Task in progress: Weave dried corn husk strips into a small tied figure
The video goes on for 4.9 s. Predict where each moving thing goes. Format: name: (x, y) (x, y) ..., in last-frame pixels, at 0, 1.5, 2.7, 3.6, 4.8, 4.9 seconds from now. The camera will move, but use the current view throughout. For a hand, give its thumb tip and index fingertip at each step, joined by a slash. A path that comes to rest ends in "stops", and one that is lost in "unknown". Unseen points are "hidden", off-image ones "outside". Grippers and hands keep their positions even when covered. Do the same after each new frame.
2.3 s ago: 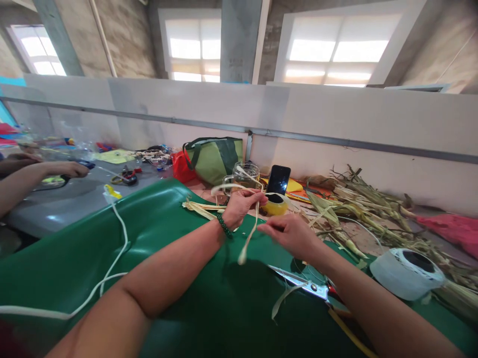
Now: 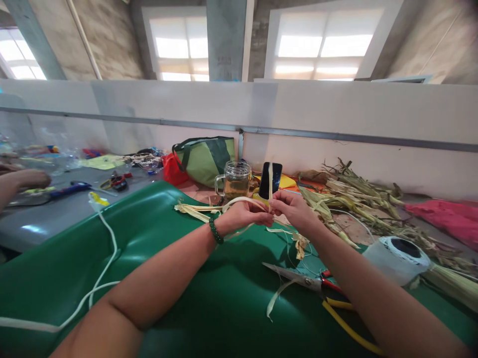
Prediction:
pale corn husk strips being woven: (267, 206) (254, 197) (260, 206) (259, 202) (260, 203) (253, 195)
left hand: (278, 218)/(272, 218) (262, 191)/(258, 204) (266, 217)/(261, 223) (267, 202)/(263, 208) (264, 200)/(260, 210) (260, 192)/(259, 197)
right hand: (268, 201)/(274, 208) (262, 208)/(271, 222) (263, 209)/(258, 202) (264, 206)/(265, 210) (261, 208)/(263, 217) (264, 204)/(264, 208)

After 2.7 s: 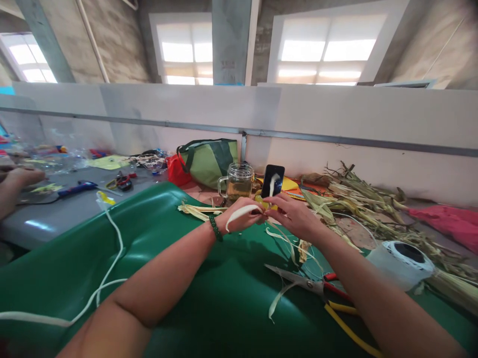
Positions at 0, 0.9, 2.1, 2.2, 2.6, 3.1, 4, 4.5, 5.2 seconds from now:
pale corn husk strips being woven: (263, 208) (262, 204) (262, 205) (256, 197) (260, 203) (262, 207) (267, 196) (263, 201) (263, 209)
left hand: (269, 219)/(264, 225) (270, 204)/(266, 210) (268, 202)/(263, 212) (263, 194)/(262, 199) (259, 203)/(259, 206) (259, 212)/(262, 212) (271, 204)/(268, 193) (271, 203)/(268, 210) (261, 218)/(258, 225)
right hand: (266, 211)/(260, 204) (267, 208)/(267, 212) (264, 210)/(265, 219) (267, 206)/(267, 210) (263, 202)/(257, 221) (255, 214)/(263, 226) (265, 201)/(265, 205) (262, 208)/(264, 216) (273, 209)/(264, 208)

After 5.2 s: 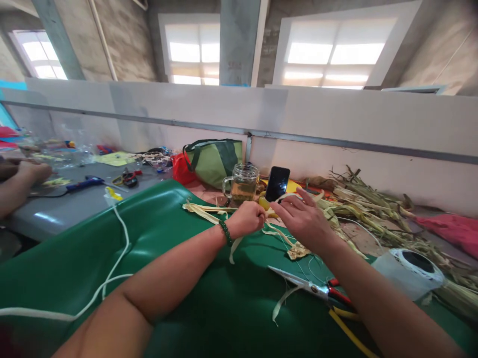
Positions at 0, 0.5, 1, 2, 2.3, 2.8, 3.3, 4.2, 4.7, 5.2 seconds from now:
pale corn husk strips being woven: (267, 210) (264, 202) (264, 203) (268, 205) (264, 199) (264, 200) (265, 202) (269, 206) (270, 203) (272, 203)
left hand: (265, 219)/(263, 225) (275, 210)/(274, 207) (274, 202)/(271, 206) (275, 207)/(272, 208) (270, 200)/(269, 199) (268, 201)/(269, 199) (270, 204)/(269, 203) (274, 212)/(272, 211) (278, 204)/(273, 209) (278, 208)/(269, 216)
right hand: (279, 210)/(269, 208) (271, 208)/(269, 209) (270, 210)/(270, 212) (281, 196)/(279, 211) (274, 210)/(266, 207) (277, 208)/(267, 206) (275, 211)/(266, 212) (270, 206)/(272, 216) (270, 201)/(273, 213) (292, 188)/(288, 189)

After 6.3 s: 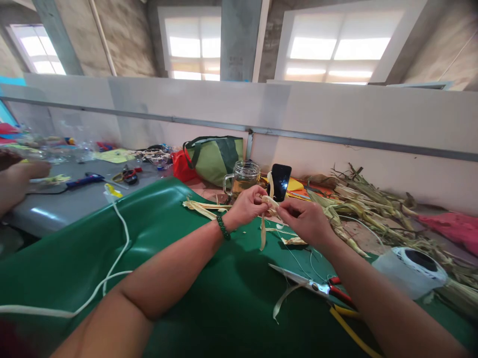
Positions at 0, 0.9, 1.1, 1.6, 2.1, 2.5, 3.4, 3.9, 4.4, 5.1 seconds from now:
pale corn husk strips being woven: (269, 203) (269, 204) (269, 206) (272, 207) (272, 213) (274, 218) (266, 203) (267, 202) (280, 222) (272, 211)
left hand: (272, 206)/(268, 199) (270, 208)/(259, 177) (266, 210)/(259, 176) (270, 213)/(263, 177) (272, 216)/(272, 181) (276, 225)/(279, 223) (278, 206)/(273, 208) (277, 206)/(272, 210) (288, 235)/(283, 239) (283, 220)/(277, 228)
right hand: (275, 208)/(278, 216) (277, 210)/(283, 220) (273, 212)/(276, 219) (276, 213)/(277, 218) (273, 212)/(268, 211) (274, 210)/(270, 212) (275, 206)/(276, 212) (285, 201)/(291, 213) (292, 190)/(293, 196) (276, 204)/(281, 209)

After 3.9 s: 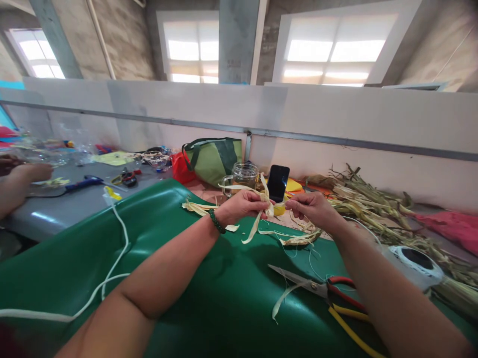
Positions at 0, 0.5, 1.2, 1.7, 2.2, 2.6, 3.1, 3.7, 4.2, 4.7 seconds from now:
pale corn husk strips being woven: (265, 203) (279, 223) (271, 212) (268, 217) (265, 198) (265, 198) (274, 214) (270, 203) (271, 196) (270, 201)
left hand: (275, 207)/(271, 211) (286, 236)/(282, 240) (281, 221)/(276, 228) (285, 225)/(275, 236) (273, 196)/(271, 198) (273, 197)/(272, 199) (289, 228)/(283, 230) (279, 203)/(273, 203) (277, 200)/(274, 191) (271, 193)/(274, 198)
right hand: (283, 202)/(289, 214) (290, 190)/(291, 196) (275, 205)/(280, 210) (270, 212)/(268, 218) (261, 218)/(273, 234) (271, 206)/(279, 218) (275, 203)/(278, 211) (278, 206)/(283, 214) (269, 206)/(266, 208) (275, 214)/(280, 224)

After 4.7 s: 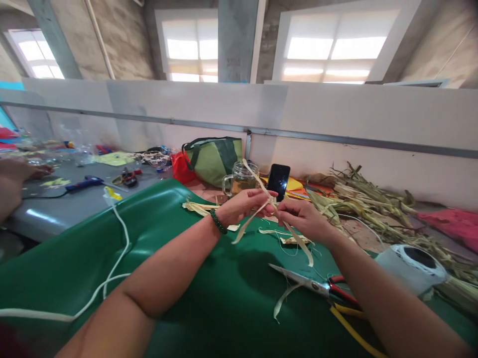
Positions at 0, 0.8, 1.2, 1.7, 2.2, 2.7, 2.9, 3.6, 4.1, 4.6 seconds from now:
pale corn husk strips being woven: (270, 200) (266, 194) (263, 199) (265, 195) (268, 211) (270, 208) (270, 210) (270, 212) (273, 213) (268, 204)
left hand: (271, 192)/(274, 197) (273, 193)/(269, 193) (272, 195)/(270, 195) (274, 201)/(276, 199) (280, 218)/(272, 213) (280, 208)/(271, 213) (280, 215)/(272, 220) (279, 219)/(275, 225) (278, 230)/(279, 234) (276, 201)/(274, 213)
right hand: (275, 213)/(280, 223) (264, 212)/(262, 216) (257, 218)/(267, 236) (275, 204)/(275, 205) (288, 202)/(272, 195) (277, 207)/(281, 215) (278, 207)/(283, 216) (278, 205)/(283, 214) (272, 205)/(279, 217) (300, 183)/(295, 199)

